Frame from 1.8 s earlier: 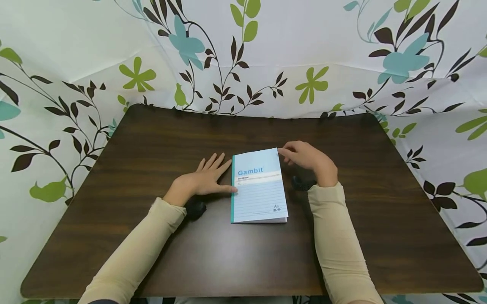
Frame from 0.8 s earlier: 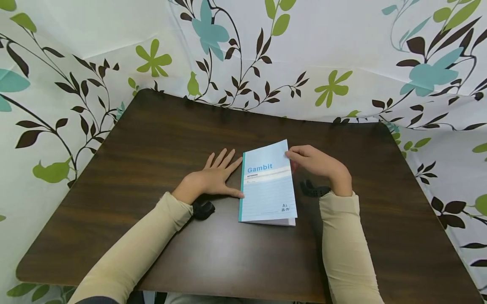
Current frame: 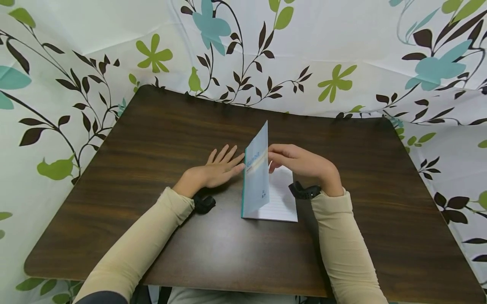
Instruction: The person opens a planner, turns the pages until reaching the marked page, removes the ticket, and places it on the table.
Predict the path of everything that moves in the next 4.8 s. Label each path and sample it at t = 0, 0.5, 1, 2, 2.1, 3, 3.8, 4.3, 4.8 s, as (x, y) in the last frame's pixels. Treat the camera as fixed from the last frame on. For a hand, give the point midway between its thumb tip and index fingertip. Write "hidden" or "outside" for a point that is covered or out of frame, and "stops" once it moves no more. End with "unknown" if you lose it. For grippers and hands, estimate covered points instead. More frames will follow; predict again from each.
light blue lined notebook: (264, 184) (268, 186) (255, 183) (247, 180) (246, 181) (244, 182) (242, 181) stops
left hand: (242, 159) (235, 155) (225, 141) (204, 147) (201, 148) (192, 162) unknown
right hand: (264, 159) (248, 175) (242, 183) (284, 168) (284, 166) (283, 169) (286, 174) (280, 169) (272, 167)

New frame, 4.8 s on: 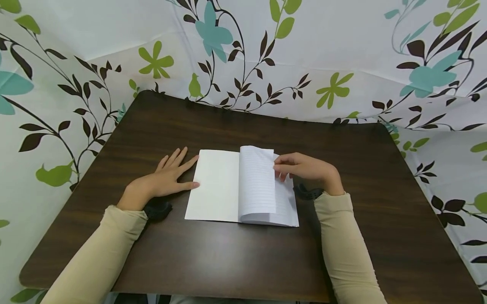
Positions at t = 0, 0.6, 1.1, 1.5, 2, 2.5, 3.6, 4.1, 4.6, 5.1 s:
right hand: (274, 171) (269, 171) (262, 171) (262, 172) (268, 171) (274, 170) (278, 169) (281, 170) (288, 169) (289, 162)

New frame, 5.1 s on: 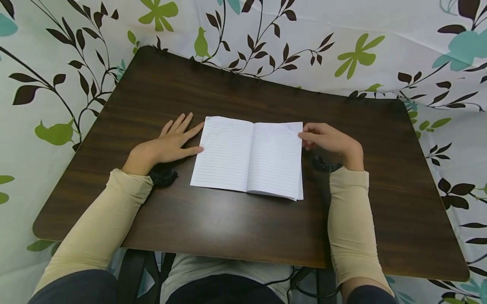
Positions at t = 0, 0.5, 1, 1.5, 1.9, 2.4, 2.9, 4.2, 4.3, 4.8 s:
right hand: (301, 138) (298, 132) (292, 128) (281, 117) (273, 113) (266, 111) (244, 117) (227, 128) stops

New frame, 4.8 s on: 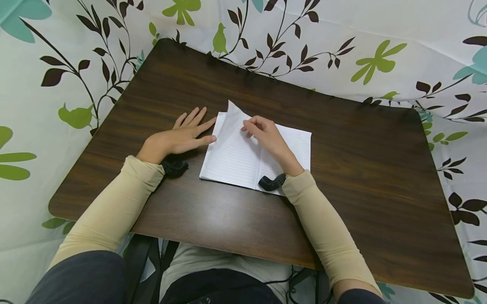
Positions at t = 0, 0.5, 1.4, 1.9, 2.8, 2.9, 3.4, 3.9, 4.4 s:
right hand: (242, 125) (245, 127) (293, 144) (299, 142) (309, 147) (310, 146) (311, 139) (311, 132) (306, 130)

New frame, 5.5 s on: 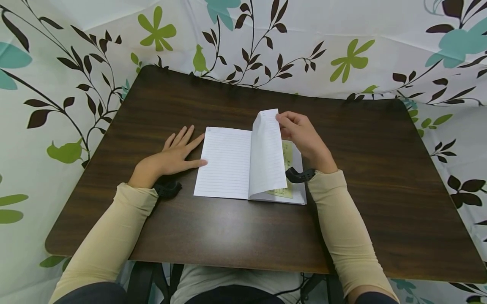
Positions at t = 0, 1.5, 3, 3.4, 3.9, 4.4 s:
yellow paper ticket: (287, 160) (287, 160) (287, 160) (287, 160) (276, 167) (277, 165)
right hand: (274, 119) (231, 136) (269, 137) (292, 147) (292, 147) (295, 140)

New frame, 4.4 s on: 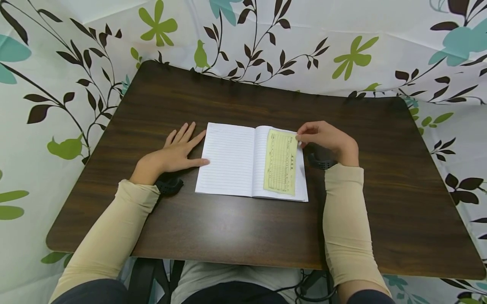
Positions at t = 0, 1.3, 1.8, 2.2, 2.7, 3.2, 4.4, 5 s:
yellow paper ticket: (281, 162) (328, 162) (339, 166) (342, 165) (360, 162) stops
right hand: (297, 137) (337, 135) (348, 142) (351, 145) (321, 134) (298, 141) unknown

